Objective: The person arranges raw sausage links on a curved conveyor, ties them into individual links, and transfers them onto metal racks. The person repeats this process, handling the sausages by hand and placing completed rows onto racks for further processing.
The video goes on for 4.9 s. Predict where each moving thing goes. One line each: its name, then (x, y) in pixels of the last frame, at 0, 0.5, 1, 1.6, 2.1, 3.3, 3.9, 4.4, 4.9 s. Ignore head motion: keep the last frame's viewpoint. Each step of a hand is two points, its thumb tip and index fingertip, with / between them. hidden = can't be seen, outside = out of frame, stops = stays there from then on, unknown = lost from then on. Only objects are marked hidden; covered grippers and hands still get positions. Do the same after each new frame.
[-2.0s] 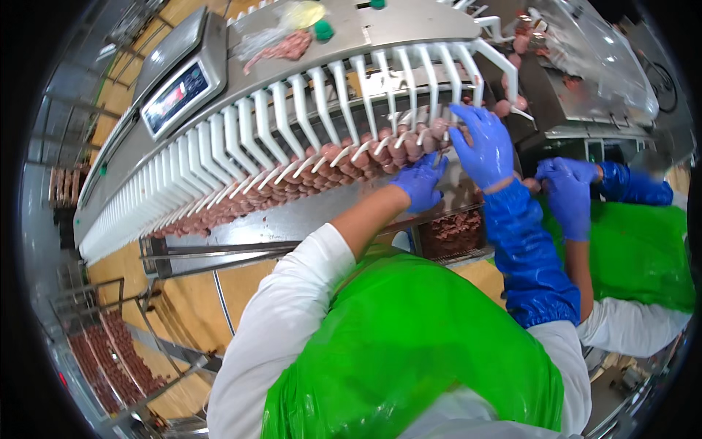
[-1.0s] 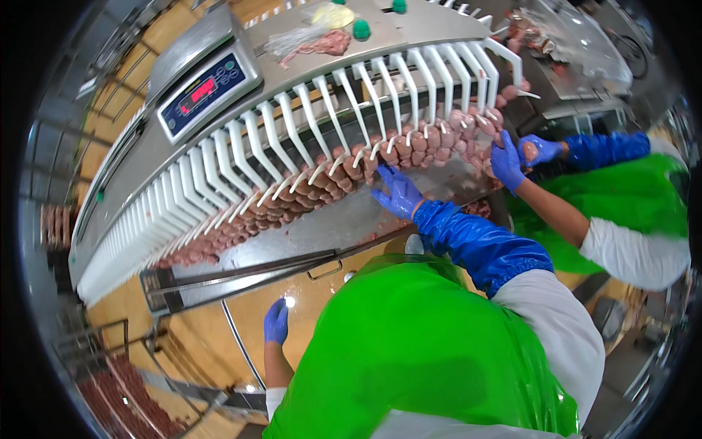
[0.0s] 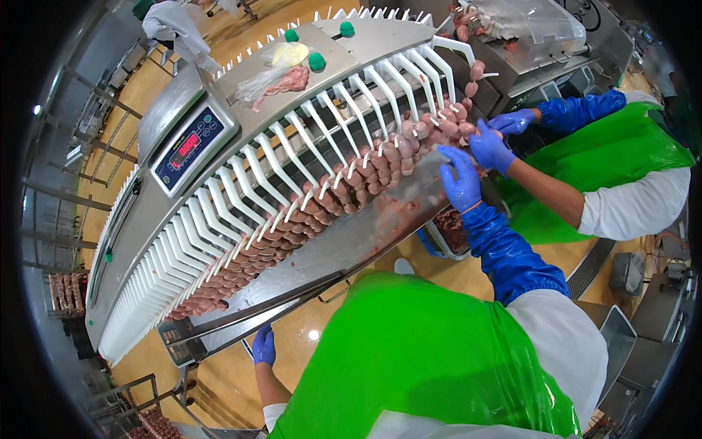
long metal rod: (254, 312) (254, 312) (254, 312) (254, 312) (254, 312) (254, 312) (217, 322) (195, 354) (179, 353)
left hand: (270, 333)/(268, 325) (289, 334)/(285, 326) (303, 339)/(300, 333) (305, 334)/(302, 328) (313, 355)/(312, 351) (307, 403)/(307, 400) (247, 420)/(248, 414) (163, 374)/(169, 370) (146, 378)/(152, 375)
right hand: (443, 168)/(444, 150) (440, 132)/(447, 114) (433, 136)/(426, 140) (440, 121)/(434, 126) (428, 165)/(432, 138) (348, 262)/(344, 252) (268, 307)/(266, 299) (223, 333)/(221, 327) (189, 334)/(185, 331)

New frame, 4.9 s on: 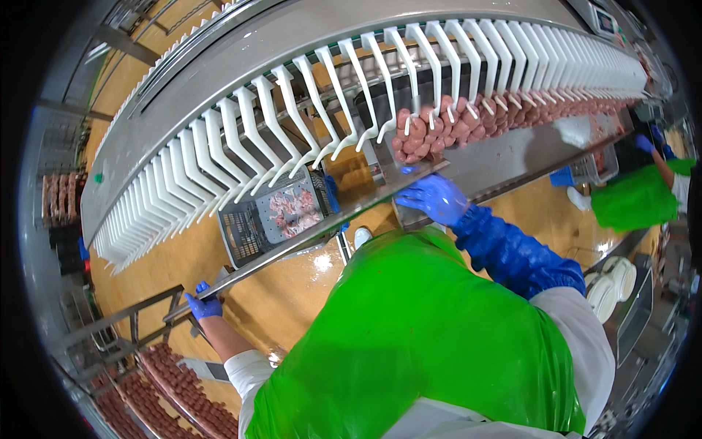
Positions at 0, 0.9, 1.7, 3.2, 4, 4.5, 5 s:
long metal rod: (307, 236) (288, 179) (406, 123) hidden hidden hidden (559, 123)
string of raw sausage links: (516, 114) (516, 114) (516, 114) (516, 114) (516, 114) (527, 116) (516, 130)
left hand: (183, 293)/(196, 286) (198, 207)/(211, 200) (335, 134)/(354, 126) (391, 119)/(409, 114) (373, 140)/(384, 134) (399, 149)/(384, 144) (371, 158)/(370, 147)
right hand: (425, 180)/(405, 176) (397, 137)/(380, 138) (563, 153)/(554, 147) (569, 100)/(555, 89) (615, 102)/(611, 98) (622, 109)/(616, 100) (634, 111)/(629, 105)

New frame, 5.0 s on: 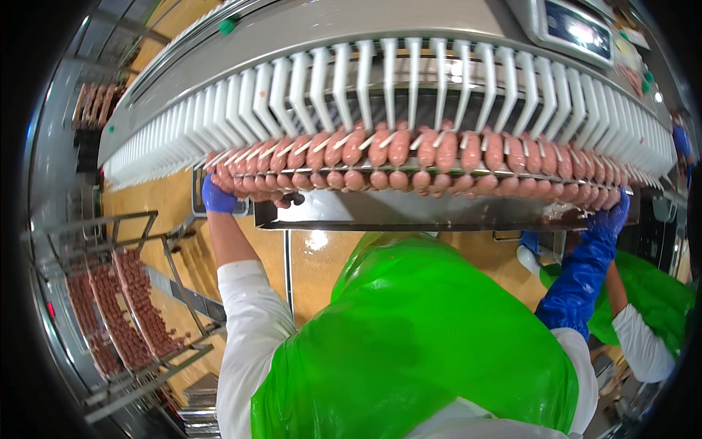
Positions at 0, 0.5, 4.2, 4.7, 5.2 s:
long metal rod: (411, 170) (367, 159) (152, 316) (139, 306) (129, 304)
string of raw sausage links: (411, 167) (381, 161) (147, 318) (133, 308) (122, 307)
left hand: (223, 169)/(229, 161) (194, 165)/(201, 162) (181, 398)/(179, 396) (177, 387)/(174, 385) (140, 359)/(139, 357)
right hand: (620, 188)/(615, 178) (620, 187)/(618, 194) (110, 225)/(111, 228) (99, 246)/(100, 252) (90, 251)/(88, 248)

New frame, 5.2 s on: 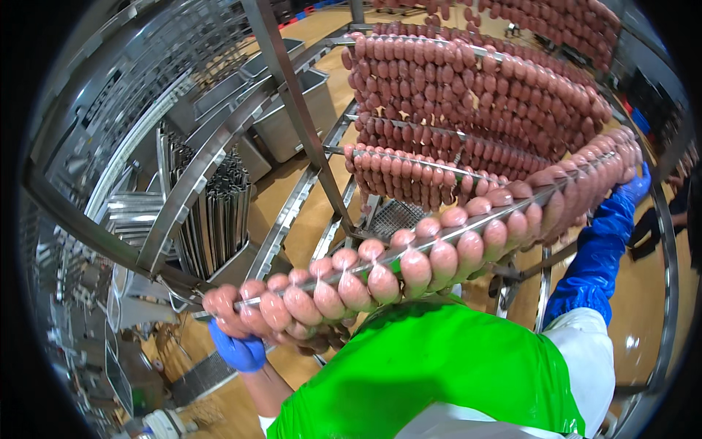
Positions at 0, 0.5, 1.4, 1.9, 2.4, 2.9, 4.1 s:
long metal rod: (450, 235) (444, 51) (459, 90) (456, 76) stops
string of raw sausage links: (450, 247) (458, 106) (460, 129) (460, 119) stops
left hand: (221, 311)/(226, 308) (271, 63)/(285, 46) (310, 110)/(312, 105) (392, 165)/(380, 157) (377, 155)/(392, 155) (328, 151)/(339, 152) (405, 161)/(404, 174)
right hand: (633, 159)/(639, 154) (616, 104)/(623, 99) (634, 181)/(644, 169) (594, 205)/(601, 200) (411, 238)/(402, 220) (441, 238)/(444, 241) (405, 150)/(400, 135)

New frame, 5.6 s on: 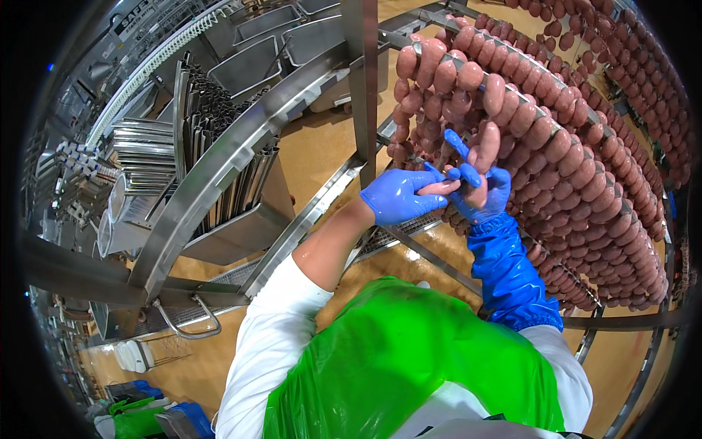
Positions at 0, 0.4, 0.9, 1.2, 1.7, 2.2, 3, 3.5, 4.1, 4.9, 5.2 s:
left hand: (443, 202)/(439, 189) (437, 211)/(439, 190) (392, 172)/(402, 157) (404, 125)/(413, 123) (456, 110)/(451, 119) (434, 95)/(443, 97) (430, 87)/(426, 89) (425, 89)/(430, 90) (436, 33)/(416, 30) (288, 409)/(293, 409) (335, 431)/(338, 431)
right hand: (489, 165)/(453, 136) (468, 168)/(463, 158) (418, 99)/(412, 91) (443, 140)/(431, 123) (446, 148)/(434, 130) (450, 137)/(437, 128) (424, 150)/(429, 148) (435, 127)/(429, 128) (420, 102)/(413, 84) (426, 257)/(423, 249) (353, 268)/(347, 257)

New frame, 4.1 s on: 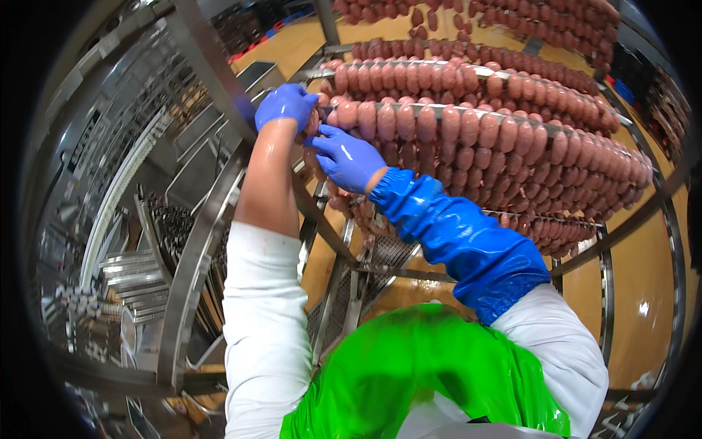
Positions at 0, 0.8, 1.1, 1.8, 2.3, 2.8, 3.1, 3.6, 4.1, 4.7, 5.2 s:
left hand: (314, 92)/(301, 97) outside outside outside outside outside outside outside outside outside outside
right hand: (324, 157)/(312, 145) (416, 279)/(412, 274) (352, 316)/(345, 309) (329, 343)/(330, 339) (272, 379)/(269, 379) outside outside (265, 434)/(263, 433) outside outside outside

